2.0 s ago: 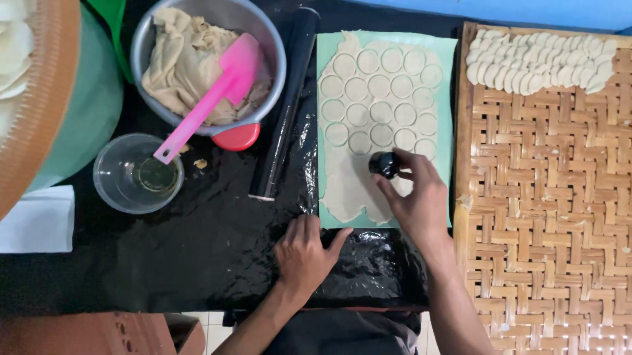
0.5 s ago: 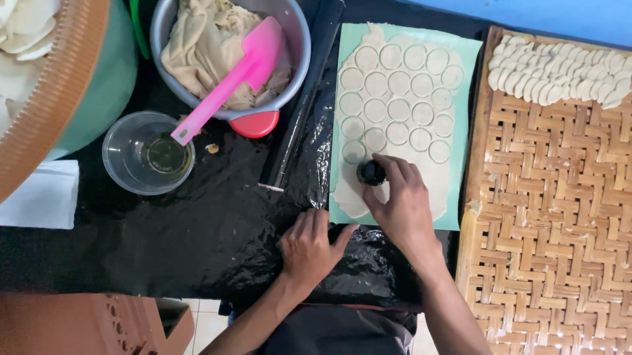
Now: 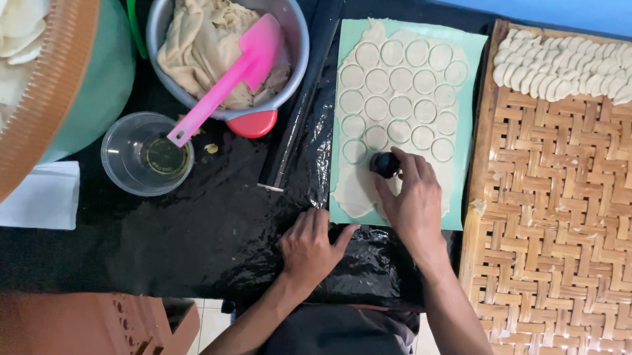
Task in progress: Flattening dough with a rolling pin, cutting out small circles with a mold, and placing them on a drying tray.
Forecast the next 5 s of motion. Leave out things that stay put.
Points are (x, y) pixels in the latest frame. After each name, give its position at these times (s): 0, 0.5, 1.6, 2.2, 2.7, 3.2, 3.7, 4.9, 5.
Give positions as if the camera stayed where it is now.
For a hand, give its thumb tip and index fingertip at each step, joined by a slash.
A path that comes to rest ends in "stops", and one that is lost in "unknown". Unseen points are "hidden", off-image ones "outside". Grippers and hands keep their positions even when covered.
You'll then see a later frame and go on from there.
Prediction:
small black round cutter: (384, 165) (383, 163) (412, 162) (410, 158) (458, 159) (433, 167) (435, 165) (356, 171) (355, 168)
right hand: (377, 178)/(395, 149) (377, 179)/(389, 149) (405, 178)/(423, 147) (398, 170)/(419, 150) (445, 167)/(476, 149) (422, 180)/(443, 154) (420, 177)/(444, 156) (351, 186)/(362, 155) (347, 181)/(363, 156)

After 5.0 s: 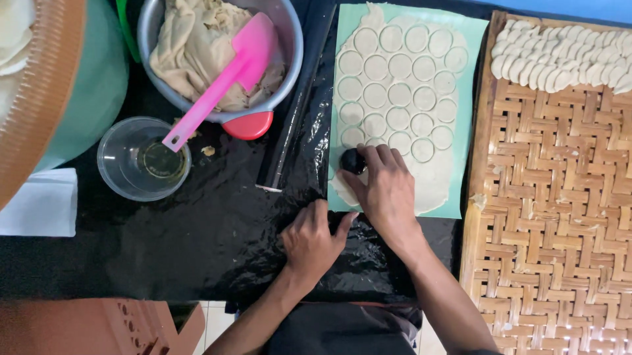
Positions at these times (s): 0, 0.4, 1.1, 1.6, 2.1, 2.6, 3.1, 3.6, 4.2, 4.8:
small black round cutter: (353, 161) (350, 163) (353, 187) (353, 187) (370, 182) (384, 177) (381, 175) (378, 179) (406, 171) (403, 170)
right hand: (345, 174)/(360, 148) (345, 178)/(355, 150) (346, 202)/(357, 169) (348, 204)/(358, 171) (366, 197)/(376, 164) (384, 193)/(391, 158) (369, 189)/(384, 163) (371, 193)/(382, 164) (403, 187)/(414, 155) (396, 184)/(410, 157)

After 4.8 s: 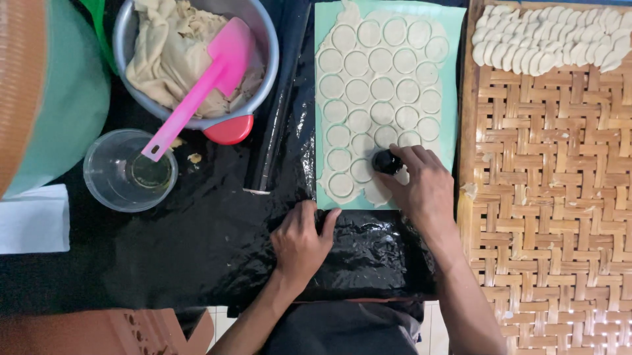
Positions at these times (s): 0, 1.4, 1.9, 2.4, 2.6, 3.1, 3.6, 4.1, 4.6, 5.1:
small black round cutter: (386, 162) (413, 167) (437, 159) (443, 159) (437, 155) (434, 155) (421, 170) (383, 191) (381, 191) (435, 182)
right hand: (380, 176)/(392, 147) (402, 179)/(424, 158) (425, 169)/(450, 149) (431, 170)/(455, 143) (426, 169)/(444, 141) (420, 168)/(441, 143) (411, 185)/(432, 155) (381, 206)/(389, 175) (373, 205)/(385, 178) (423, 191)/(447, 168)

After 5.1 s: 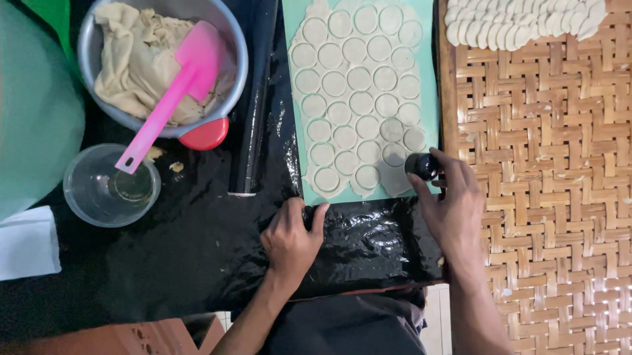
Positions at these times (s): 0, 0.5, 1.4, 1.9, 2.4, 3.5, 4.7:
small black round cutter: (422, 166) (401, 180) (428, 172) (441, 188) (432, 188) (409, 158) (477, 161)
green mat with rolled dough sheet: (363, 97) (363, 97) (363, 97) (363, 97) (363, 97) (363, 81) (350, 101)
left hand: (326, 206)/(303, 209) (325, 204)/(302, 208) (321, 188)/(294, 185) (294, 122)/(281, 116) (280, 104)/(293, 106) (295, 103)/(282, 95) (276, 94)/(279, 104)
right hand: (411, 176)/(433, 150) (391, 191)/(406, 163) (416, 178)/(441, 159) (438, 194)/(456, 181) (428, 194)/(447, 181) (404, 173)/(414, 142) (158, 179)/(145, 127)

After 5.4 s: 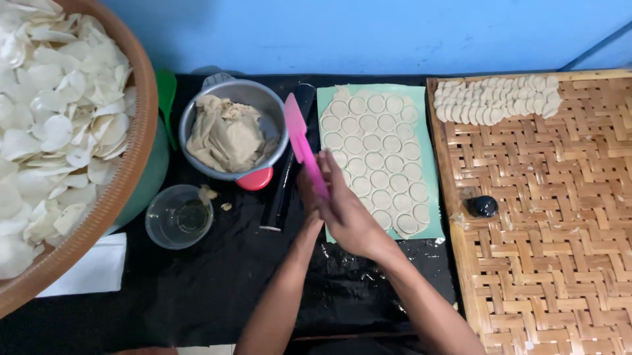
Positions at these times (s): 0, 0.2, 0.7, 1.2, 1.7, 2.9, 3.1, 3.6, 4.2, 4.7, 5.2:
pink spatula: (307, 153) (387, 165) (417, 156) (387, 171) (397, 184) (390, 183) (390, 183) (392, 181) (522, 148) (531, 146) (548, 150)
small dough circle: (353, 145) (353, 145) (353, 145) (353, 145) (353, 145) (348, 156) (349, 156) (353, 151) (495, 109) (510, 106) (507, 107)
left hand: (325, 162)/(320, 156) (321, 155)/(322, 155) (324, 156)/(326, 146) (316, 156)/(322, 154) stops
right hand: (322, 203)/(332, 148) (386, 218)/(394, 180) (410, 201)/(427, 202) (410, 209)/(407, 195) (416, 217)/(415, 192) (409, 208)/(411, 192) (410, 209)/(412, 195) (414, 208)/(408, 198) (528, 172)/(535, 166) (539, 170)/(545, 164) (544, 176)/(556, 162)

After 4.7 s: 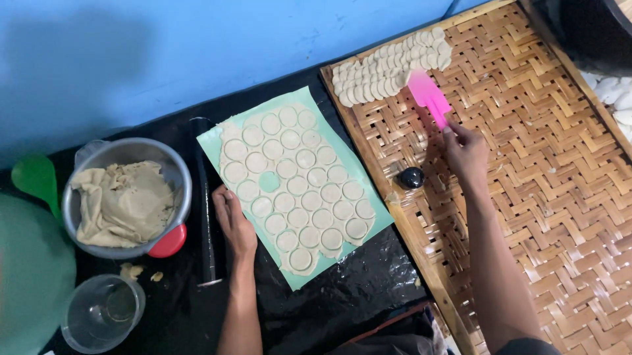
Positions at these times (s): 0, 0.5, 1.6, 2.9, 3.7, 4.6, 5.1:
pink spatula: (436, 107) (445, 110) (350, 168) (379, 145) (441, 112) (371, 167) (369, 169)
small dough circle: (306, 158) (306, 158) (306, 158) (333, 114) (410, 77) (403, 82) (403, 82)
left hand: (229, 194)/(234, 186) (227, 193)/(233, 182) (225, 191)/(231, 178) (225, 194)/(229, 180) (225, 190)/(232, 177) (222, 172)/(229, 155) (216, 173)/(228, 154)
right hand: (447, 130)/(451, 122) (448, 137)/(453, 119) (368, 188)/(366, 172) (399, 173)/(394, 163) (449, 132)/(454, 123) (386, 191)/(387, 173) (385, 189)/(386, 174)

